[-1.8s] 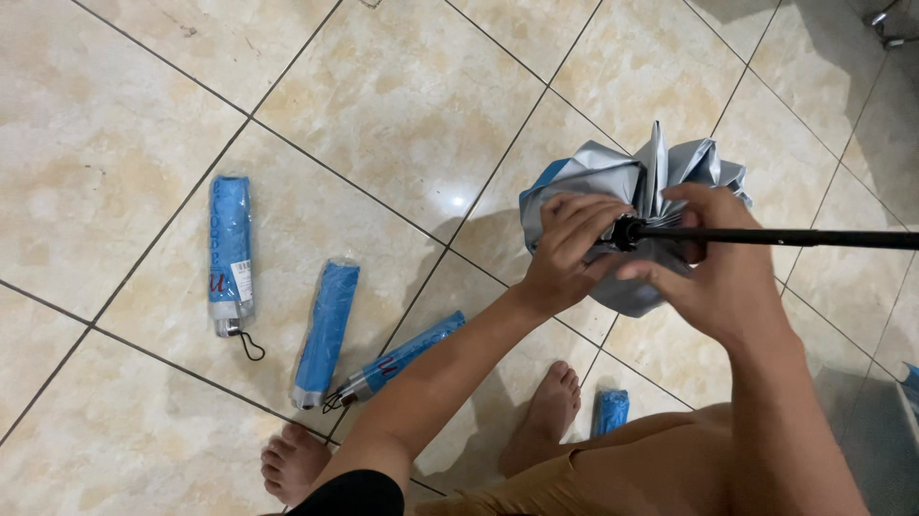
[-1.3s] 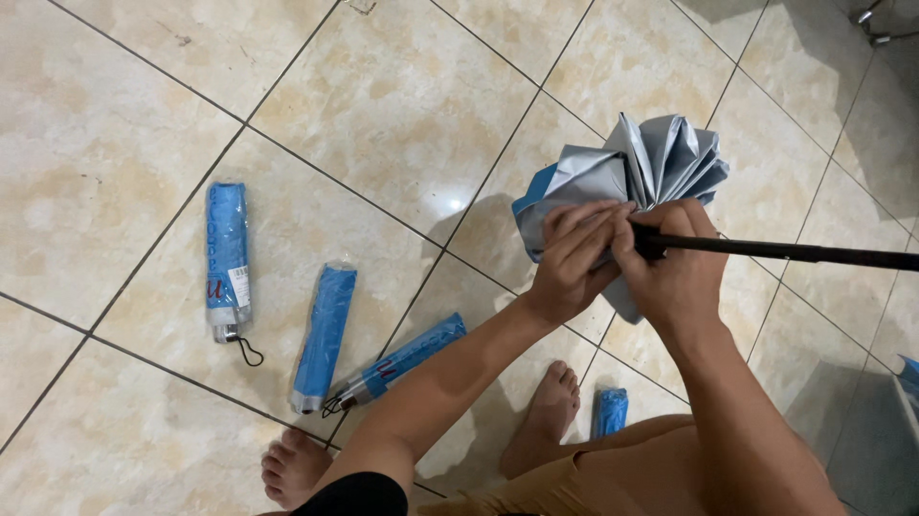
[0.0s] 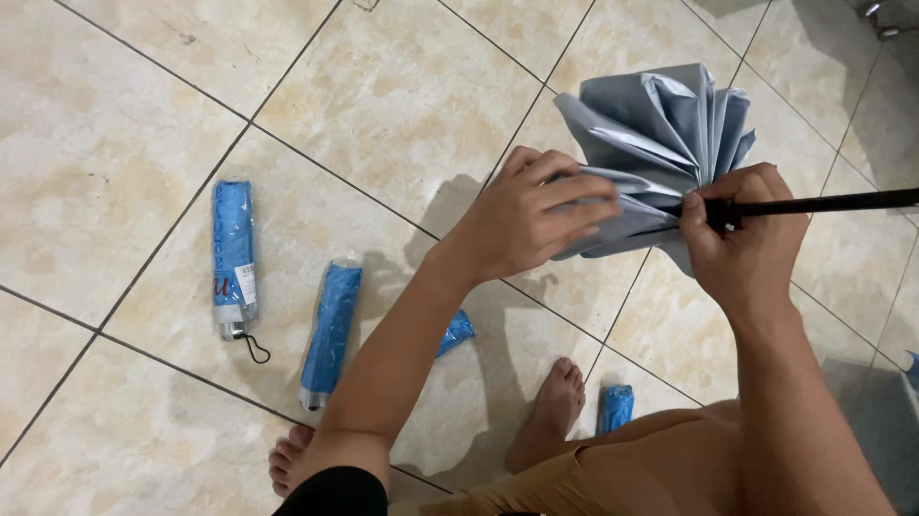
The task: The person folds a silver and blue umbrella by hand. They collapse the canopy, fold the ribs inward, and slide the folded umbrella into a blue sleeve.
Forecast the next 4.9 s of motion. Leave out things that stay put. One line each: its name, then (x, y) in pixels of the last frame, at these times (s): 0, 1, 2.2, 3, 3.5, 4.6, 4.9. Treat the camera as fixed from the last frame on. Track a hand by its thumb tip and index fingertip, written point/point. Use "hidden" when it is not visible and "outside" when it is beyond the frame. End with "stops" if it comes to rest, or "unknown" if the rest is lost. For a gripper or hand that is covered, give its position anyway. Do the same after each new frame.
silver and blue folding umbrella: (658, 172) (647, 190) (641, 194) (634, 186) (623, 205) (614, 217) (641, 202)
left hand: (599, 224)/(618, 207) (557, 237)/(547, 229) (528, 198)/(567, 200) (648, 308)/(654, 293) (547, 212)/(572, 203) (538, 215)/(548, 219) (569, 230)/(589, 215)
right hand: (696, 196)/(705, 204) (682, 202)/(691, 202) (685, 204)/(696, 202) (684, 192)/(694, 195) (658, 208)/(672, 209) (664, 210)/(673, 205) (693, 190)/(702, 190)

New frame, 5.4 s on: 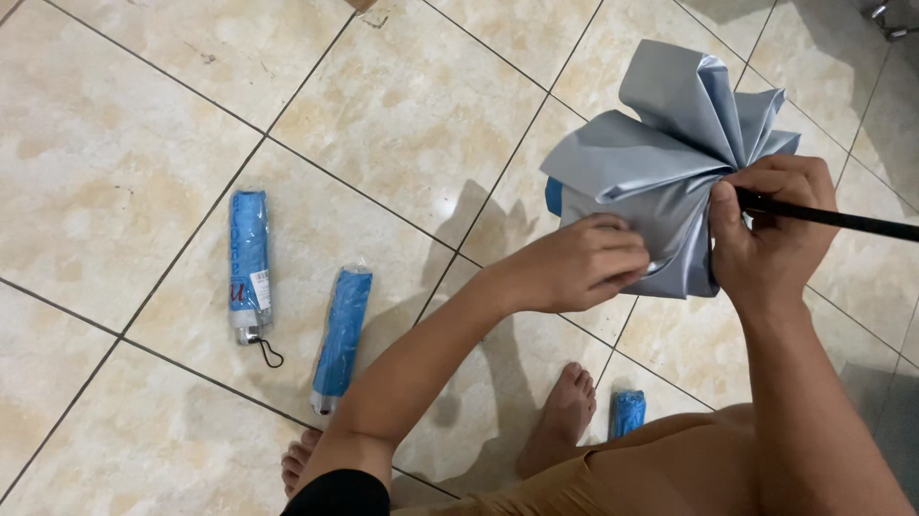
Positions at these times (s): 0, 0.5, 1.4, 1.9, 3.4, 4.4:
silver and blue folding umbrella: (672, 178) (667, 198) (664, 184) (655, 189) (628, 190) (554, 172)
left hand: (636, 276)/(636, 276) (619, 247)/(599, 190) (608, 302)/(622, 194) (576, 170)/(582, 164) (635, 257)/(630, 199) (528, 178)/(515, 181)
right hand: (718, 179)/(736, 184) (704, 203)/(720, 204) (755, 165)/(759, 188) (753, 156)/(753, 185) (684, 190)/(690, 207) (534, 260)/(533, 236)

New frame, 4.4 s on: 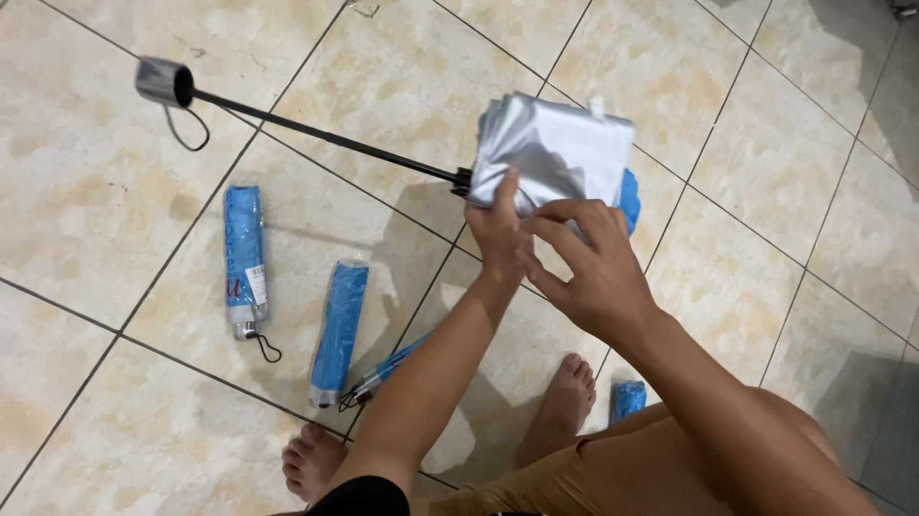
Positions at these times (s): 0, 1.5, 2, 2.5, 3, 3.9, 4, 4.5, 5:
silver and blue folding umbrella: (546, 161) (499, 152) (497, 143) (473, 178) (453, 209) (493, 170) (496, 164) (513, 163) (542, 161)
left hand: (520, 167)/(507, 171) (432, 155)/(461, 132) (429, 152)/(459, 127) (397, 195)/(427, 167) (380, 213)/(413, 191) (415, 161)/(447, 144) (414, 163)/(448, 146) (446, 150)/(454, 143) (508, 163)/(480, 142)
right hand: (525, 250)/(523, 226) (548, 264)/(561, 255) (548, 260)/(589, 240) (516, 281)/(555, 246) (529, 271)/(535, 269) (533, 260)/(577, 222) (542, 251)/(583, 224) (554, 230)/(588, 190) (604, 202)/(616, 193)

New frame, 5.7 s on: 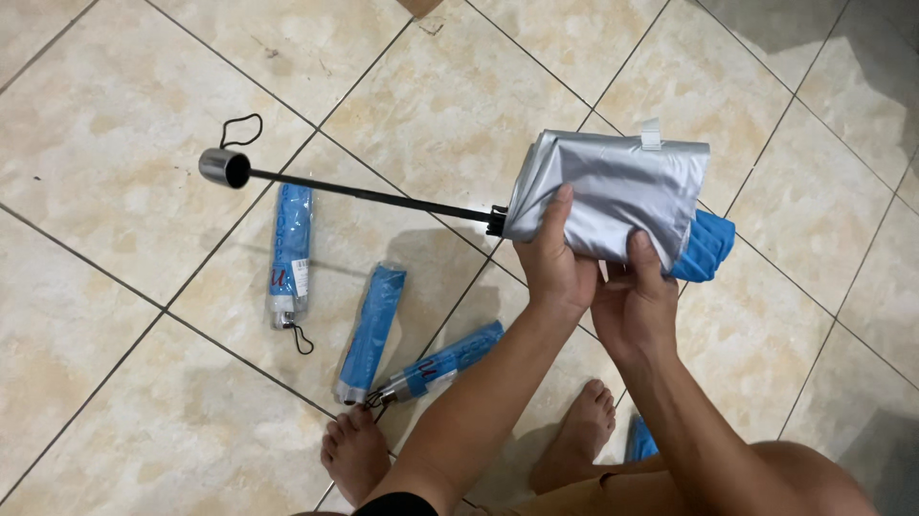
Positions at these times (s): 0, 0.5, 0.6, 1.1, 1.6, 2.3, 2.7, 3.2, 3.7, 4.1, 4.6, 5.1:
silver and blue folding umbrella: (609, 198) (647, 204) (646, 205) (670, 210) (658, 218) (667, 214) (659, 213) (691, 202) (716, 203) (703, 239) (697, 239) (694, 247)
left hand: (570, 187)/(551, 171) (593, 204)/(581, 180) (588, 204)/(579, 180) (616, 213)/(605, 186) (603, 215)/(596, 192) (613, 210)/(599, 189) (600, 205)/(593, 185) (600, 213)/(613, 195) (665, 267)/(690, 217) (676, 253)/(669, 214) (686, 253)/(662, 217) (682, 278)/(679, 223)
right hand: (638, 231)/(637, 222) (697, 231)/(693, 198) (697, 231)/(690, 199) (725, 223)/(720, 190) (713, 223)/(704, 197) (729, 222)/(726, 197) (712, 222)/(703, 197) (753, 220)/(763, 181) (749, 221)/(787, 216) (708, 246)/(745, 239) (692, 247)/(718, 222) (715, 251)/(785, 214)

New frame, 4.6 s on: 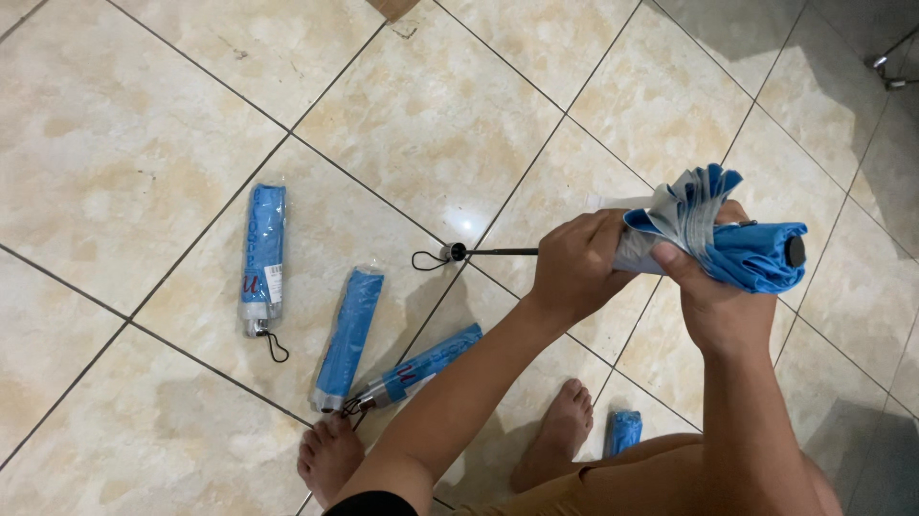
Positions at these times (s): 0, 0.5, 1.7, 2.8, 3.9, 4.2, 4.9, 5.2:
silver and blue folding umbrella: (663, 238) (661, 245) (614, 267) (611, 274) (611, 258) (611, 265) (620, 234) (598, 212)
left hand: (654, 251)/(630, 217) (651, 275)/(647, 223) (583, 275)/(578, 267) (571, 270)/(571, 269) (610, 254)/(563, 258) (608, 257)/(564, 265) (591, 212)/(539, 240) (577, 196)/(535, 227)
right hand: (658, 245)/(683, 221) (680, 249)/(744, 212) (644, 290)/(638, 279) (627, 308)/(633, 293) (634, 273)/(652, 276) (629, 294)/(639, 281) (582, 265)/(591, 201) (586, 257)/(580, 233)

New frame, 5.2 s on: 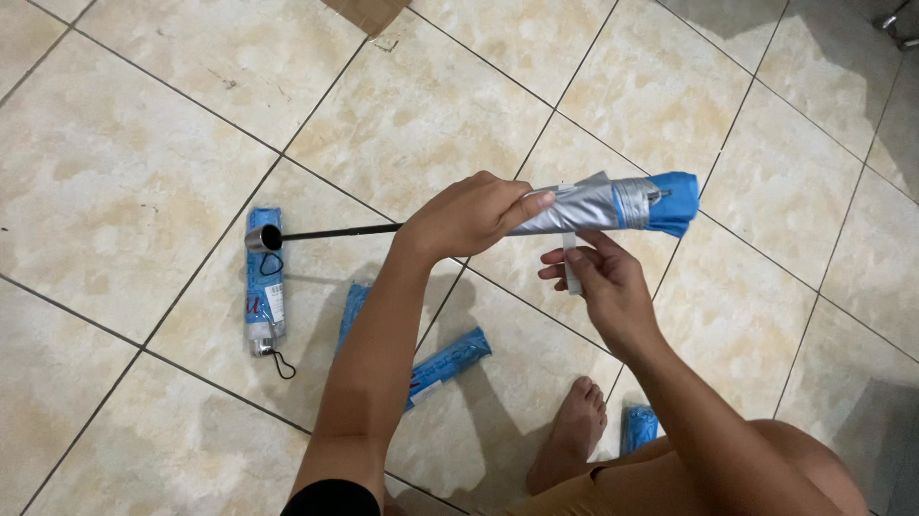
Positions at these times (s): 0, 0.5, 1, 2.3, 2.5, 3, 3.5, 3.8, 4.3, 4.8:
silver and blue folding umbrella: (577, 209) (573, 204) (585, 218) (612, 238) (611, 233) (606, 229) (612, 226) (606, 230) (627, 228) (630, 224)
left hand: (549, 196)/(514, 230) (550, 201)/(516, 225) (563, 214)/(524, 225) (603, 255)/(570, 214) (600, 253)/(578, 204) (583, 250)/(568, 210) (581, 236)/(581, 205) (570, 249)/(577, 206) (568, 250)/(573, 222) (565, 226)/(564, 223)
right hand: (571, 256)/(565, 231) (558, 286)/(546, 242) (595, 263)/(572, 258) (674, 241)/(670, 225) (651, 250)/(658, 232) (662, 239)/(682, 223) (661, 229)/(669, 233) (663, 244)/(688, 219) (682, 227)/(688, 220) (690, 227)/(698, 219)

